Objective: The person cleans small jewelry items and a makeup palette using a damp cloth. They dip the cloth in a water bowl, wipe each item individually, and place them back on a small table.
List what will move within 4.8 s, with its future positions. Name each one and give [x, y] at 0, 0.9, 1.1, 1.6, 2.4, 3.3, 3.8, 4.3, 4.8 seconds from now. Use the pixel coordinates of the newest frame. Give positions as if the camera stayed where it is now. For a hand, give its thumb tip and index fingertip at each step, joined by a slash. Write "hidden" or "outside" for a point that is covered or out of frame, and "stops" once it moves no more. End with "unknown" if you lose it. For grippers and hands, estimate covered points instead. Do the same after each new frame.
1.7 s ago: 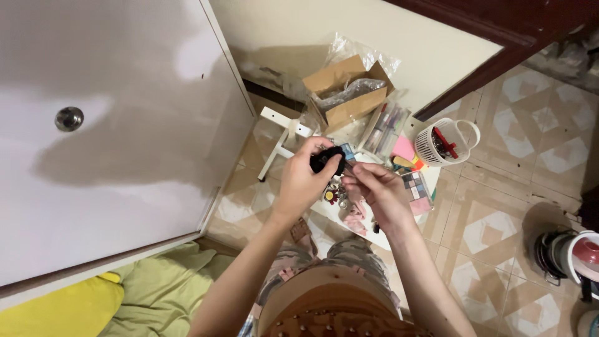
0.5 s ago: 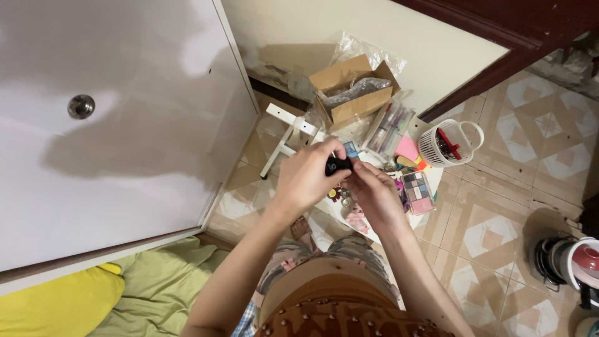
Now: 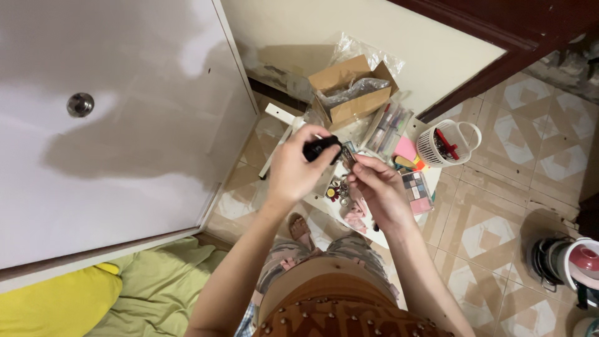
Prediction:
black cloth: [321, 148] [332, 161] [333, 159] [338, 170] [334, 163] [347, 167] [347, 168] [345, 180] [334, 163]
gold metal hair clip: [348, 156] [352, 160] [353, 161] [358, 162] [365, 163] [370, 159] [371, 159] [375, 164] [362, 176]
left hand: [337, 148]/[326, 135] [348, 160]/[342, 148] [347, 161]/[344, 151] [351, 172]/[351, 160] [348, 164]/[343, 151] [363, 169]/[355, 152] [362, 171]/[352, 156] [359, 189]/[354, 166] [346, 161]/[345, 152]
right hand: [362, 170]/[358, 158] [361, 171]/[357, 151] [360, 171]/[358, 150] [361, 167]/[356, 148] [374, 161]/[368, 143] [382, 156]/[380, 143] [380, 159]/[378, 145] [386, 159]/[384, 146] [371, 167]/[361, 158]

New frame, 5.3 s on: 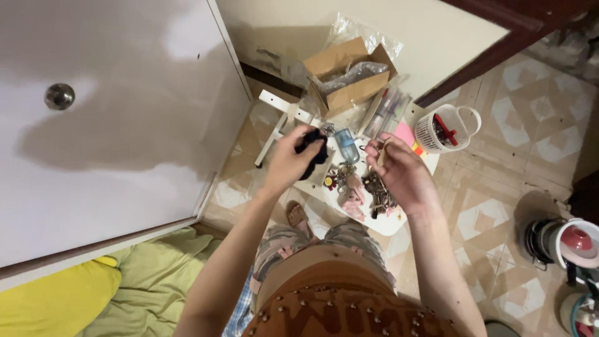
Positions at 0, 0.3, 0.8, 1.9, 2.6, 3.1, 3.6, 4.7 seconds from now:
black cloth: [312, 150] [307, 166] [301, 176] [329, 175] [335, 187] [334, 187] [323, 178] [267, 209]
makeup palette: [416, 175] [416, 175] [416, 175] [413, 169] [388, 165] [385, 163] [404, 149] [367, 172]
gold metal hair clip: [382, 154] [378, 163] [348, 175] hidden hidden hidden hidden hidden
left hand: [319, 145]/[319, 137] [314, 157]/[315, 153] [308, 168]/[308, 164] [336, 167]/[336, 161] [341, 179]/[336, 173] [338, 178]/[334, 172] [326, 168]/[326, 163] [266, 199]/[267, 193]
right hand: [390, 147]/[382, 137] [390, 161]/[387, 153] [352, 178]/[353, 171] [404, 183]/[417, 176] [379, 183]/[396, 166] [381, 182]/[393, 172] [409, 164]/[409, 162] [377, 178]/[389, 172]

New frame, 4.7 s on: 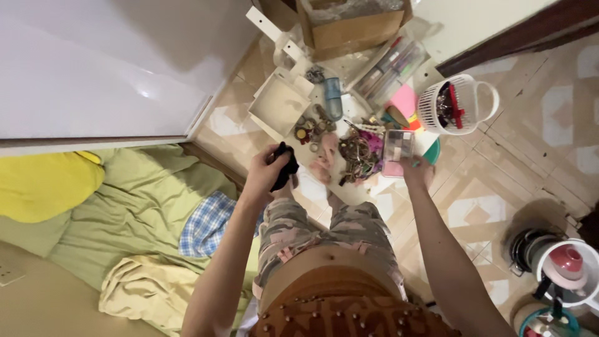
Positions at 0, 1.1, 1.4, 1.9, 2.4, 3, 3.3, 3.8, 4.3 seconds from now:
black cloth: [285, 165] [339, 160] [339, 163] [341, 164] [337, 153] stops
pink cloth: [324, 157] [383, 178] [383, 185] [371, 173] [311, 174] [287, 178] [290, 173] [308, 172] [309, 171]
makeup palette: [398, 153] [411, 143] stops
left hand: [287, 154]/[287, 147] [344, 163]/[330, 142] [327, 170]/[326, 151] [345, 167]/[338, 145] [311, 156]/[312, 152] [288, 156]/[293, 156] [292, 156]/[299, 152] [311, 153]/[316, 146] [314, 144]/[321, 149]
right hand: [400, 158]/[416, 155] [385, 176]/[393, 167] [386, 183]/[394, 172] [371, 180]/[385, 162] [337, 147]/[334, 140] [355, 142]/[360, 135] [357, 137]/[365, 132] [366, 133]/[367, 123] [361, 142]/[369, 130]

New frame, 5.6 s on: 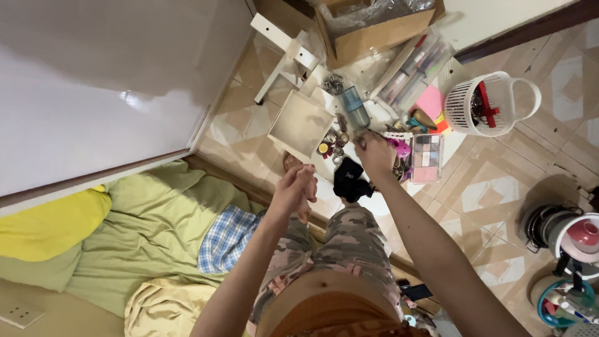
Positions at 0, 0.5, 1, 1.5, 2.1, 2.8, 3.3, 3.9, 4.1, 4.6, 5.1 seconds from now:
pink cloth: [307, 191] [318, 188] [399, 170] [418, 179] [396, 181] [419, 181] [424, 185] [409, 196] [414, 196] [423, 200] [423, 181]
small ornate metal hair clip: [361, 139] [379, 140] hidden hidden [423, 171] [416, 179] hidden hidden hidden [430, 169] hidden
left hand: [306, 169]/[313, 169] [326, 167]/[333, 159] [409, 172]/[412, 156] [432, 191]/[434, 160] [408, 180]/[414, 160] [420, 183]/[423, 160] [438, 190]/[431, 170] [423, 194]/[418, 189] [432, 200]/[431, 186] [437, 203]/[437, 191] [443, 184]/[435, 169]
right hand: [355, 145]/[360, 138] [385, 141]/[380, 143] [415, 170]/[407, 159] [424, 183]/[411, 179] [441, 178]/[428, 163] [428, 185]/[424, 165] [432, 187]/[428, 168] [437, 181]/[429, 168] [439, 178]/[434, 159] [451, 179]/[436, 156] [445, 174]/[431, 154]

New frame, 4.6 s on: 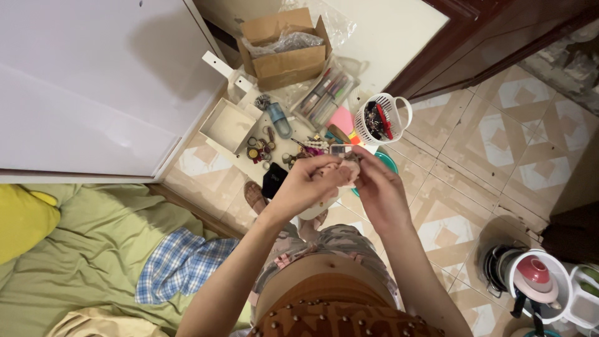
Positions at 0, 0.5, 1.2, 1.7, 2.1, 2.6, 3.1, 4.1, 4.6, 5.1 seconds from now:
pink cloth: [339, 173] [335, 155] [334, 149] [336, 150] [341, 155] [340, 150] [323, 137] [339, 148] [340, 144] [338, 141]
left hand: [347, 172]/[350, 168] [349, 156]/[344, 146] [349, 148]/[342, 137] [353, 152]/[347, 143] [354, 152]/[351, 144] [349, 150]/[349, 141] [331, 138]/[332, 129] [347, 151]/[345, 139] [348, 151]/[345, 136] [348, 147]/[343, 133]
right hand: [367, 164]/[355, 148] [364, 162]/[354, 149] [361, 161]/[357, 147] [362, 159]/[359, 145] [368, 154]/[364, 137] [365, 152]/[357, 138] [370, 151]/[362, 142] [367, 148]/[359, 139] [359, 158]/[352, 133] [360, 167]/[357, 130]

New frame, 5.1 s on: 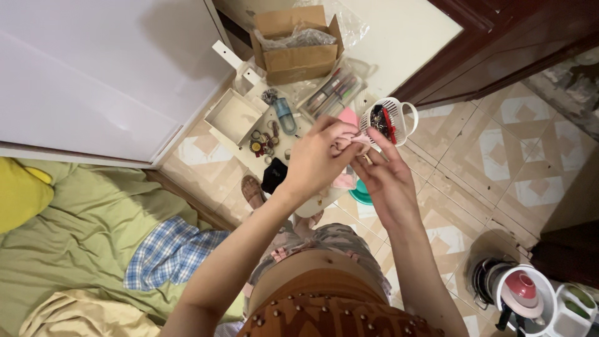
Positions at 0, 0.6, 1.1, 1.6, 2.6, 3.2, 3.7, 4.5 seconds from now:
pink cloth: [351, 141] [350, 140] [323, 130] [324, 137] [347, 147] [317, 141] [246, 131] [235, 122]
small ornate metal hair clip: [366, 157] [361, 159] [355, 150] [357, 152] hidden [341, 154] [319, 164] hidden
translucent blue bottle: [285, 115] [285, 115] [285, 115] [285, 115] [285, 115] [285, 115] [285, 115] [307, 119]
left hand: [360, 148]/[356, 133] [363, 152]/[360, 128] [334, 133]/[330, 119] [331, 140]/[333, 128] [356, 151]/[354, 139] [329, 142]/[331, 135] [253, 122]/[255, 123] [240, 120]/[243, 120]
right hand: [370, 169]/[369, 132] [365, 167]/[371, 126] [365, 165]/[363, 132] [365, 163]/[356, 144] [377, 145]/[353, 144] [348, 159]/[336, 147] [326, 162]/[324, 158] [307, 141]/[311, 137]

